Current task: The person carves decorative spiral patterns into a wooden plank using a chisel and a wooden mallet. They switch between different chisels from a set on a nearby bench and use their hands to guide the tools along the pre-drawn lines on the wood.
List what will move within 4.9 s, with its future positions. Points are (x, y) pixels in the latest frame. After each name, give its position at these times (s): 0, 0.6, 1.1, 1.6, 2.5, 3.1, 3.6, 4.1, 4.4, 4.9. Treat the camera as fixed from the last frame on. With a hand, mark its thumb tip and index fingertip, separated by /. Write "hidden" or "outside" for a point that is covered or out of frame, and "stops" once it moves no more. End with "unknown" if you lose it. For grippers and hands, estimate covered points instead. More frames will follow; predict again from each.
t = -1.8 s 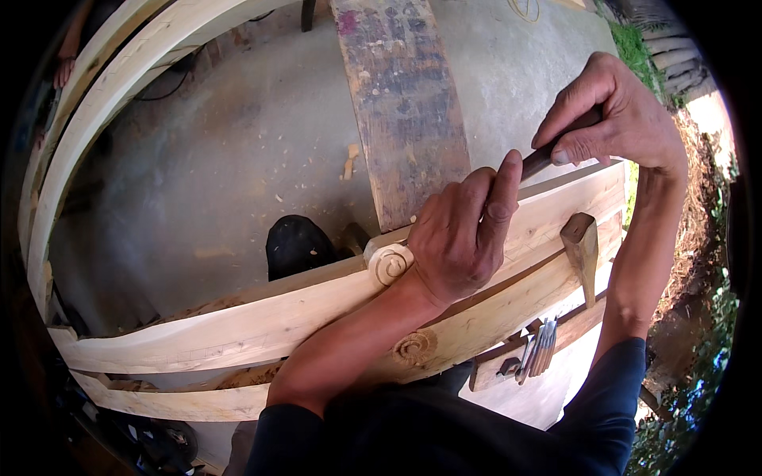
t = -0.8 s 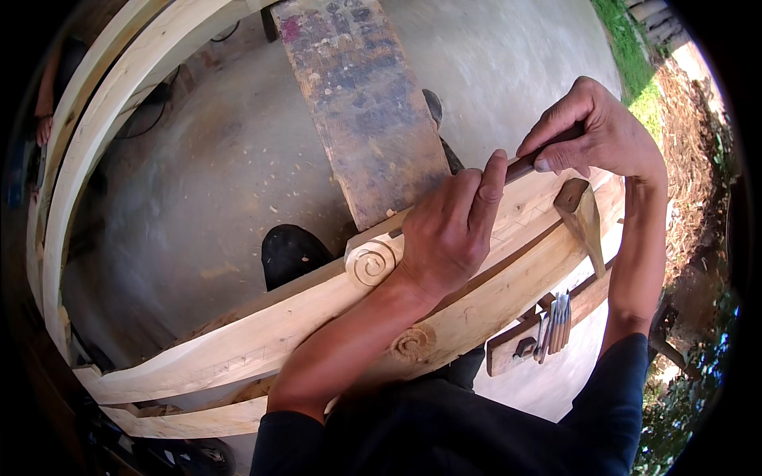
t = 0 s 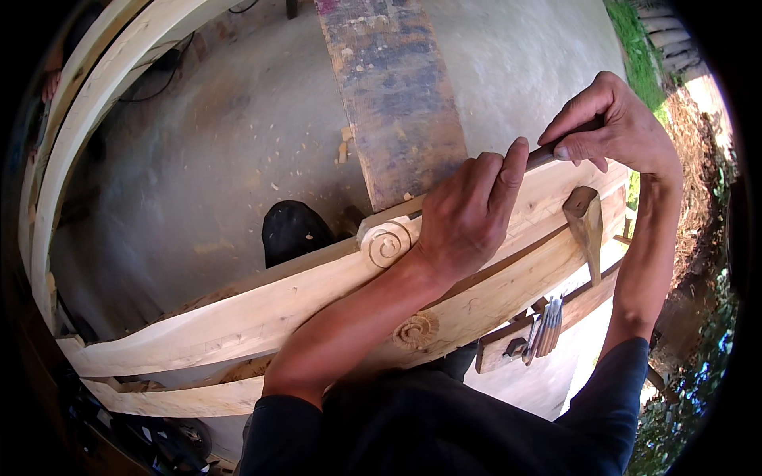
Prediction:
chisel with dark wooden handle: (522, 165) (512, 143) (499, 137) (497, 143) (526, 173) (524, 166) (522, 162) (522, 155) (512, 158) (508, 158)
left hand: (494, 186)/(518, 134) (488, 169)/(505, 119) (483, 170)/(492, 118) (476, 173)/(491, 125) (500, 193)/(532, 146) (497, 184)/(526, 144) (496, 178)/(522, 141) (491, 174)/(513, 131) (501, 176)/(509, 136) (500, 173)/(509, 138)
right hand: (557, 150)/(546, 139) (543, 122)/(532, 114) (531, 115)/(519, 110) (524, 125)/(515, 120) (560, 160)/(549, 152) (558, 150)/(548, 144) (557, 149)/(542, 138) (549, 145)/(532, 133) (546, 143)/(530, 133) (537, 138)/(528, 134)

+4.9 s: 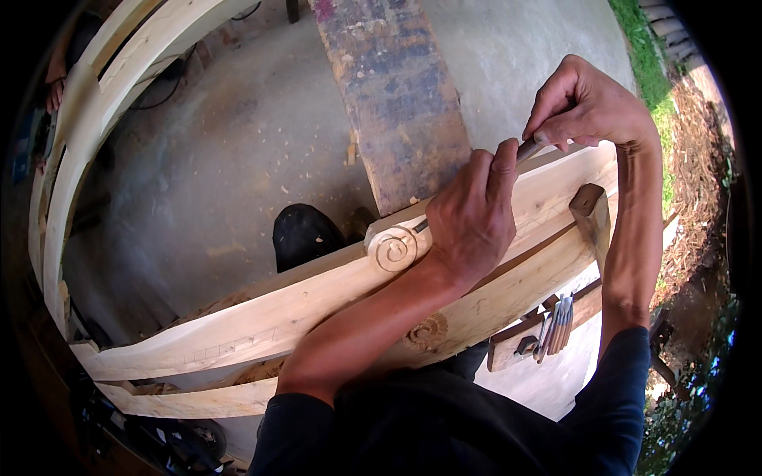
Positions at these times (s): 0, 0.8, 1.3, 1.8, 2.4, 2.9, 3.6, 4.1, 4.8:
chisel with dark wooden handle: (512, 159) (583, 335) (599, 375) (554, 368) (615, 218) (475, 125) (474, 131) (473, 134) (466, 138)
left hand: (504, 174)/(512, 140) (551, 329)/(586, 312) (436, 318)/(451, 300) (369, 297)/(377, 278) (411, 186)/(417, 174) (437, 190)/(439, 189) stops
right hand: (540, 139)/(531, 135) (609, 354)/(600, 322) (605, 372)/(600, 370) (557, 364)/(551, 366) (670, 187)/(640, 186) (543, 46)/(495, 75) (536, 43)/(496, 79) (534, 44)/(496, 76) (519, 48)/(482, 80)

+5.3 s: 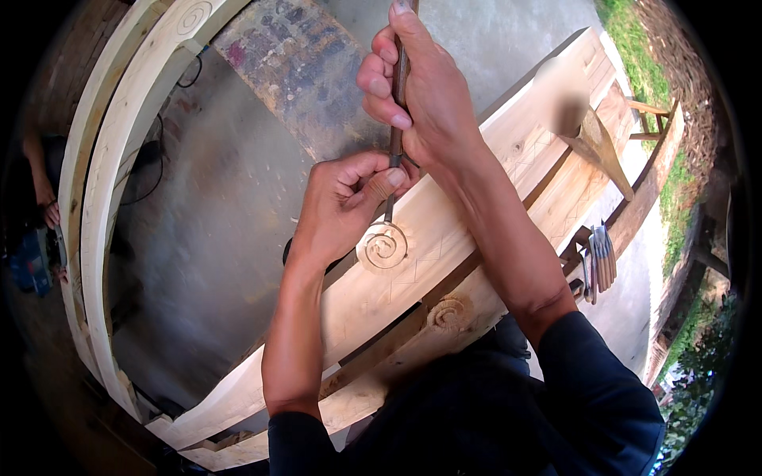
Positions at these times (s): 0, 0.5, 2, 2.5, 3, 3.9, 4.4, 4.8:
chisel with dark wooden handle: (396, 113) (418, 106) (442, 118) (437, 122) (436, 120) (447, 123) (431, 121) (430, 123)
left hand: (397, 168)/(403, 181) (402, 166)/(409, 174) (424, 174)/(429, 175) (429, 176)/(423, 186) (426, 181)/(417, 191) (419, 176)/(429, 176) (424, 168)/(424, 179) (422, 169)/(420, 181)
right hand: (411, 9)/(390, 56) outside/(412, 34) (486, 13)/(449, 50) (479, 16)/(446, 56) (460, 28)/(435, 69) (503, 14)/(464, 53) (461, 1)/(429, 52) (453, 19)/(429, 63)

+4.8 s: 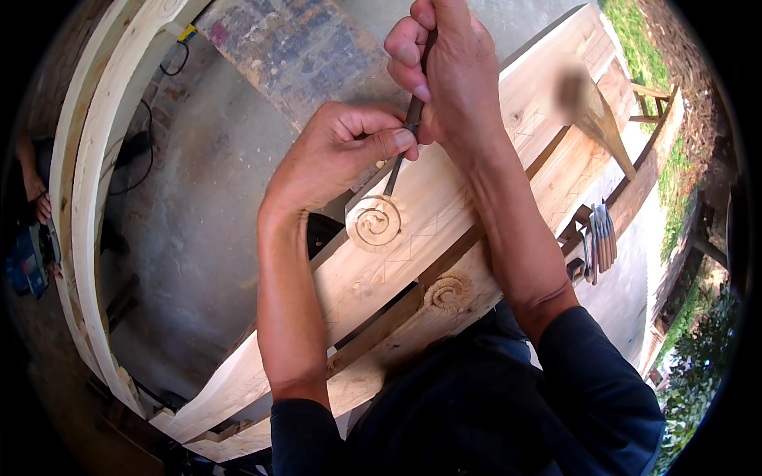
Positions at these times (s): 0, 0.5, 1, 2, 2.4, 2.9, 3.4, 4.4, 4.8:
chisel with dark wooden handle: (420, 89) (439, 78) (422, 81) (404, 91) (423, 79) (390, 87) (507, 83) (507, 137) (506, 137)
left hand: (413, 139)/(412, 152) (413, 142)/(419, 139) (410, 145)/(416, 143) (398, 141)/(404, 146) (394, 133)/(405, 128) (394, 147)/(400, 136) (429, 131)/(416, 85) (516, 154)/(498, 112) (516, 154)/(500, 116)
right hand: outside/(417, 27) outside/(451, 7) outside/(430, 3) outside/(410, 9) outside/(429, 8) outside/(373, 24) (554, 29)/(534, 50) (610, 52)/(598, 98) (614, 51)/(600, 101)

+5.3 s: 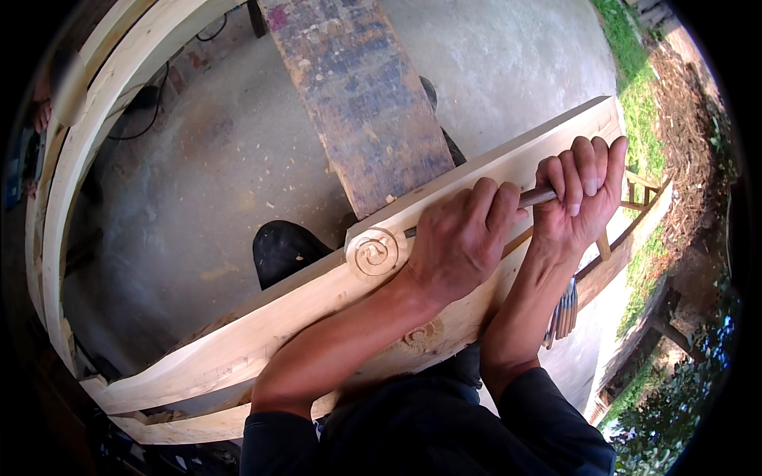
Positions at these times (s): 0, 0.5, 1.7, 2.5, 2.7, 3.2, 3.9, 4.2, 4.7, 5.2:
chisel with dark wooden handle: (510, 203) (517, 197) (521, 238) (519, 225) (521, 215) (514, 201) (510, 198) (505, 205) (516, 197) (515, 196)
left hand: (515, 214)/(509, 194) (511, 209)/(502, 196) (519, 247)/(511, 226) (519, 235)/(511, 218) (527, 226)/(512, 210) (519, 211)/(507, 198) (510, 206)/(499, 200) (506, 215)/(502, 199) (510, 207)/(515, 174) (508, 206)/(517, 175)
right hand: (621, 142)/(601, 186) (650, 144)/(612, 154) (573, 254)/(576, 222) (570, 232)/(567, 204) (573, 222)/(570, 192) (566, 200)/(558, 177) (554, 192)/(544, 171) (557, 202)/(550, 179) (567, 197)/(560, 172) (569, 193)/(561, 169)

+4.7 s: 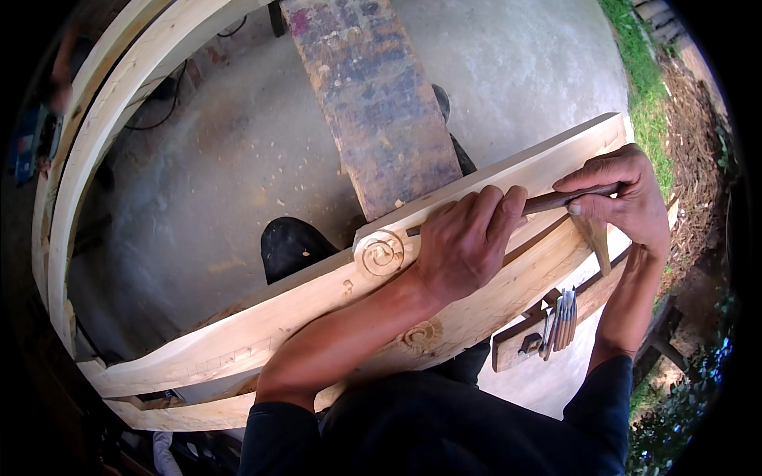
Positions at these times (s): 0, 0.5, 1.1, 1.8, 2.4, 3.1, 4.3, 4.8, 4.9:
chisel with dark wooden handle: (519, 207) (518, 206) (513, 189) (524, 218) (514, 205) (523, 261) (523, 248) (522, 239) (521, 238)
left hand: (514, 217)/(519, 186) (512, 215)/(521, 186) (505, 199)/(511, 176) (512, 224)/(524, 189) (511, 213)/(513, 182) (515, 269)/(535, 237) (522, 257)/(534, 222) (528, 248)/(535, 215) (528, 247)/(531, 217)
right hand: (569, 210)/(563, 186) (571, 206)/(563, 182) (561, 178)/(553, 160) (570, 215)/(567, 190) (561, 200)/(554, 182) (563, 277)/(564, 254) (568, 260)/(566, 238) (566, 243)/(564, 221) (564, 240)/(563, 219)

